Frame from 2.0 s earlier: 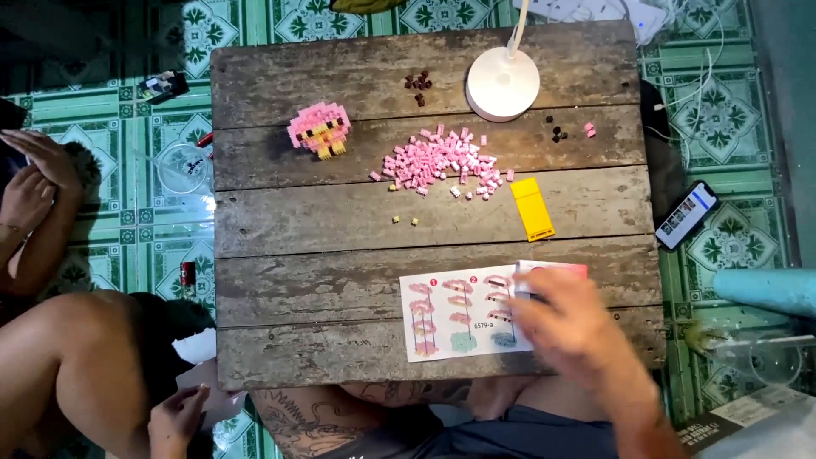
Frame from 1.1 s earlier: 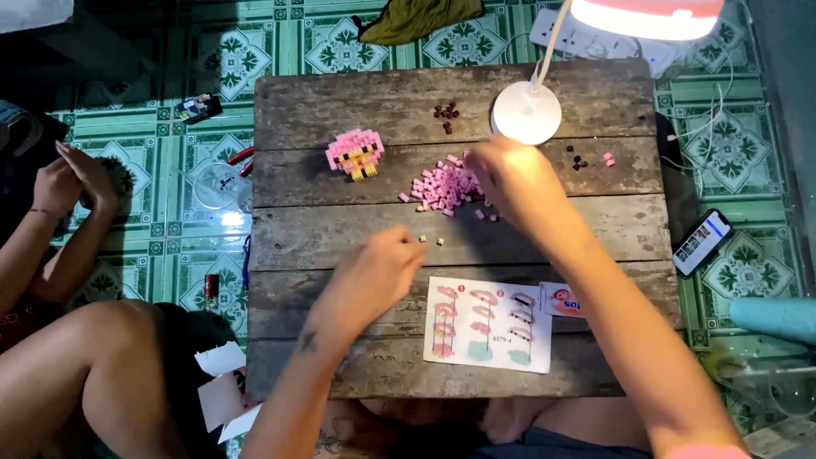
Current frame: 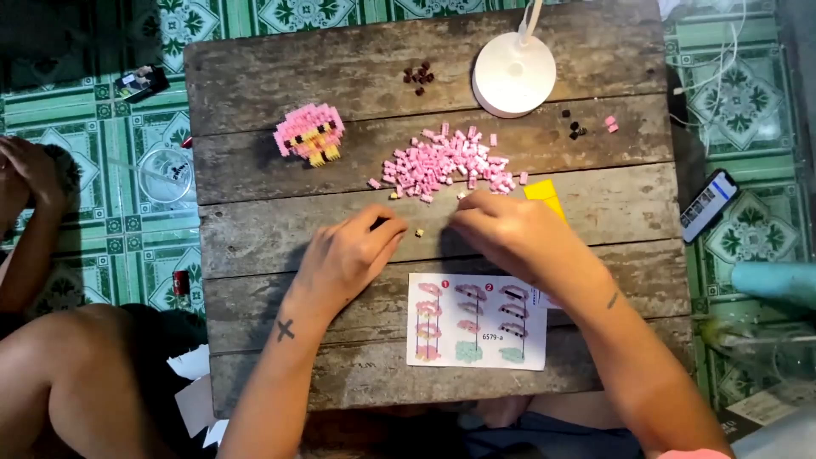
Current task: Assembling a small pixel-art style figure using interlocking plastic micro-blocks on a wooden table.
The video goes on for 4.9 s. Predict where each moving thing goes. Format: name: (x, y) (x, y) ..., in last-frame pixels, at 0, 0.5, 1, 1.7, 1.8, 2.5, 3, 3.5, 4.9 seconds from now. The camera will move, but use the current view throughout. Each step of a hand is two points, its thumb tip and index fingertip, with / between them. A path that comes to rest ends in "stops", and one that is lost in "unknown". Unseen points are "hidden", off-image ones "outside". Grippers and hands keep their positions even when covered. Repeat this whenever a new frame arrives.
yellow and black micro-block strip: (420, 232) (469, 210) (470, 229) stops
left hand: (394, 232)/(403, 232) (465, 212)/(466, 204) (465, 242)/(466, 237) (463, 241)/(463, 239) (462, 240)/(461, 240) (461, 240)/(459, 240) (461, 244)/(456, 245) (462, 243)/(457, 241) (457, 237)/(456, 235)
right hand: (462, 227)/(456, 223) (482, 214)/(473, 213) (483, 230)/(483, 230) (482, 239)/(484, 234) (482, 238)/(482, 235) (481, 239)/(478, 236) (551, 159)/(542, 154) (588, 132)/(586, 127) (480, 239)/(482, 236)

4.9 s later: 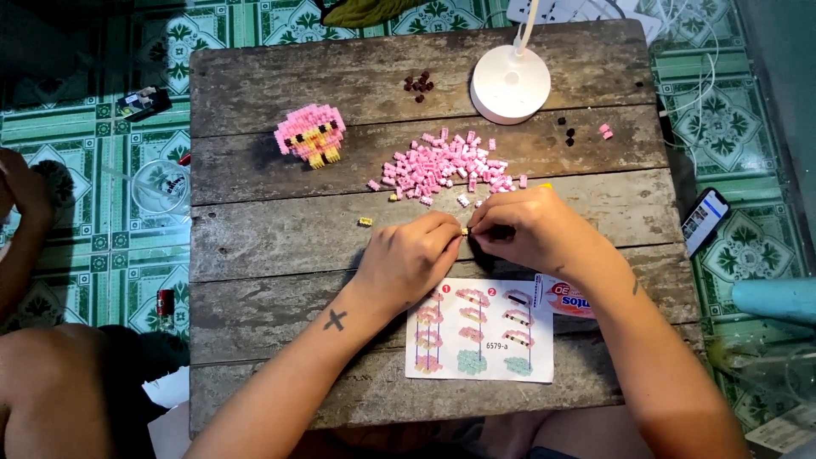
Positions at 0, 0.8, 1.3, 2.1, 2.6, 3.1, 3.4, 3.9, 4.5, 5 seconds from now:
yellow and black micro-block strip: (464, 231) (456, 230) (431, 234) hidden hidden (427, 236) (429, 237) (427, 239) (420, 245) (417, 248)
left hand: (456, 239)/(455, 239) (455, 238)/(454, 237) (405, 201)/(409, 195) (425, 241)/(426, 235) (428, 241)/(429, 233) stops
right hand: (479, 242)/(481, 238) (480, 242)/(479, 236) (459, 243)/(446, 229) (476, 238)/(467, 229) (469, 243)/(465, 232) (462, 245)/(451, 231) stops

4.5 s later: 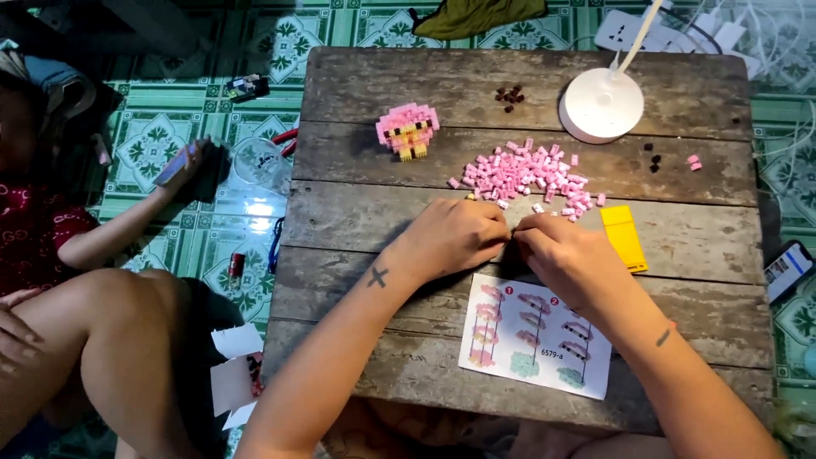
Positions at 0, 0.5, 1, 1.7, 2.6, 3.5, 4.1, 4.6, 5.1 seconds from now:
yellow micro-block: hidden hidden hidden hidden hidden (471, 195) (490, 216) (508, 235) hidden
left hand: (501, 245)/(496, 238) (502, 245)/(498, 237) (504, 234)/(505, 231) (442, 219)/(440, 226) (508, 229)/(522, 220) (464, 200)/(467, 194) (492, 227)/(496, 224) (487, 218)/(495, 216) (476, 236)/(473, 236)
right hand: (532, 254)/(522, 238) (529, 253)/(519, 237) (527, 254)/(521, 241) (521, 245)/(514, 228) (529, 233)/(521, 215) (526, 246)/(521, 231) (530, 245)/(522, 233) (529, 249)/(524, 237) (516, 257)/(508, 249)

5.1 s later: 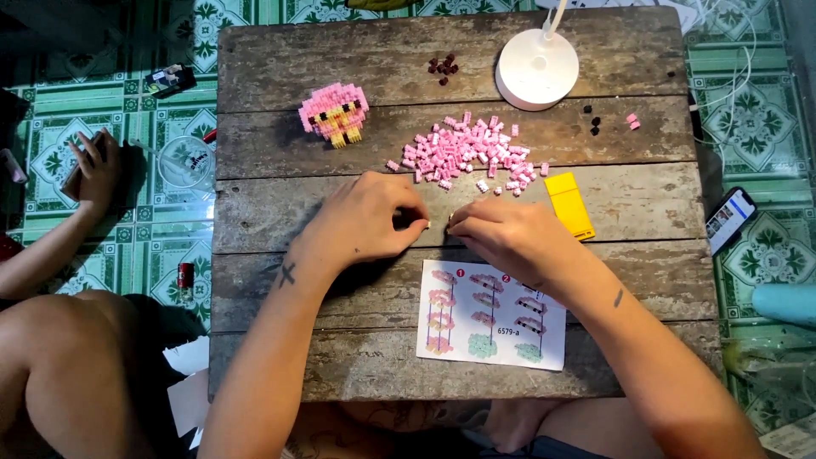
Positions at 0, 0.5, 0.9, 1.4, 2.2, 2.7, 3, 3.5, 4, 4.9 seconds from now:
yellow and black micro-block strip: (427, 224) (442, 226) (444, 226) (444, 225) (444, 226) (442, 224) (443, 228) stops
black micro-block: hidden hidden (592, 131) (592, 131) (592, 131) (592, 131) (592, 131) (592, 131) (551, 163) (471, 225)
left hand: (420, 223)/(418, 223) (436, 224)/(437, 222) (438, 224)/(436, 223) (439, 224)/(438, 223) (439, 224)/(439, 222) (437, 226)/(437, 224) (436, 226)/(438, 222) (441, 223)/(444, 222) (442, 224)/(442, 222) (442, 231)/(443, 223)
right hand: (465, 239)/(456, 231) (472, 238)/(465, 227) (468, 240)/(462, 230) (466, 237)/(460, 228) (465, 238)/(459, 227) (463, 236)/(454, 229) (514, 199)/(508, 187) (598, 134)/(597, 128) (586, 141)/(579, 128) (489, 237)/(475, 225)

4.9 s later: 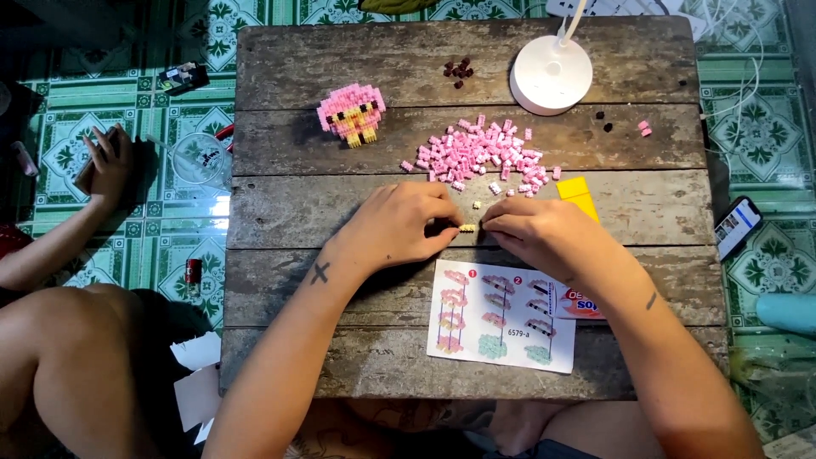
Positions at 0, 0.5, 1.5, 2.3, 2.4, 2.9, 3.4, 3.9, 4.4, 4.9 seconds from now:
right hand: (498, 239)/(485, 227) (486, 239)/(482, 229) (485, 244)/(474, 233) (484, 208)/(485, 200) (487, 215)/(480, 210) (490, 254)/(484, 250) (504, 270)/(497, 265) (493, 239)/(487, 227) (490, 246)/(487, 230) (489, 245)/(490, 231)

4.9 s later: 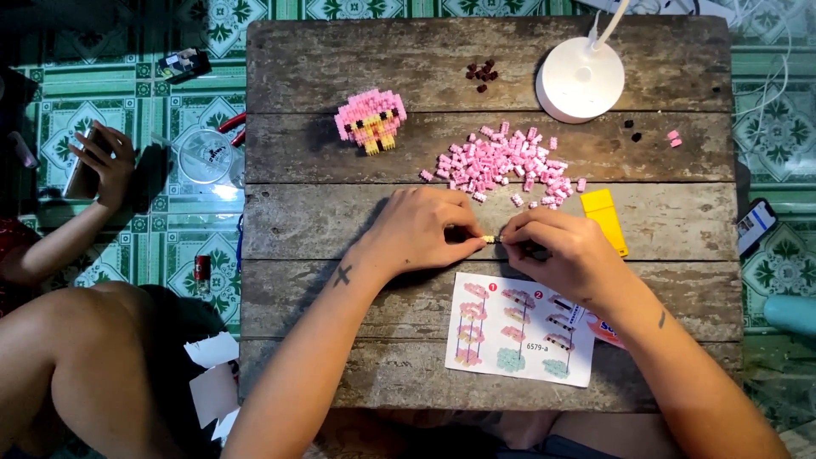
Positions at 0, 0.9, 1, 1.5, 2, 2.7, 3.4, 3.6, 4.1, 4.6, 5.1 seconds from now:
left hand: (480, 241)/(474, 236) (478, 249)/(477, 232) (479, 248)/(473, 238) (478, 246)/(480, 227) (483, 256)/(485, 247) (484, 254)/(485, 248) (487, 253)/(481, 249) (487, 253)/(481, 250) (485, 252)/(483, 248) (503, 255)/(500, 251) (503, 217)/(512, 209)
right hand: (508, 256)/(510, 243) (500, 220)/(507, 216) (506, 154)/(508, 145) (491, 101)/(485, 97) (478, 90)/(479, 83) (515, 244)/(504, 235) (512, 265)/(511, 256) (509, 262)/(510, 254) (509, 261)/(510, 254) (528, 243)/(523, 236) (534, 175)/(531, 180)

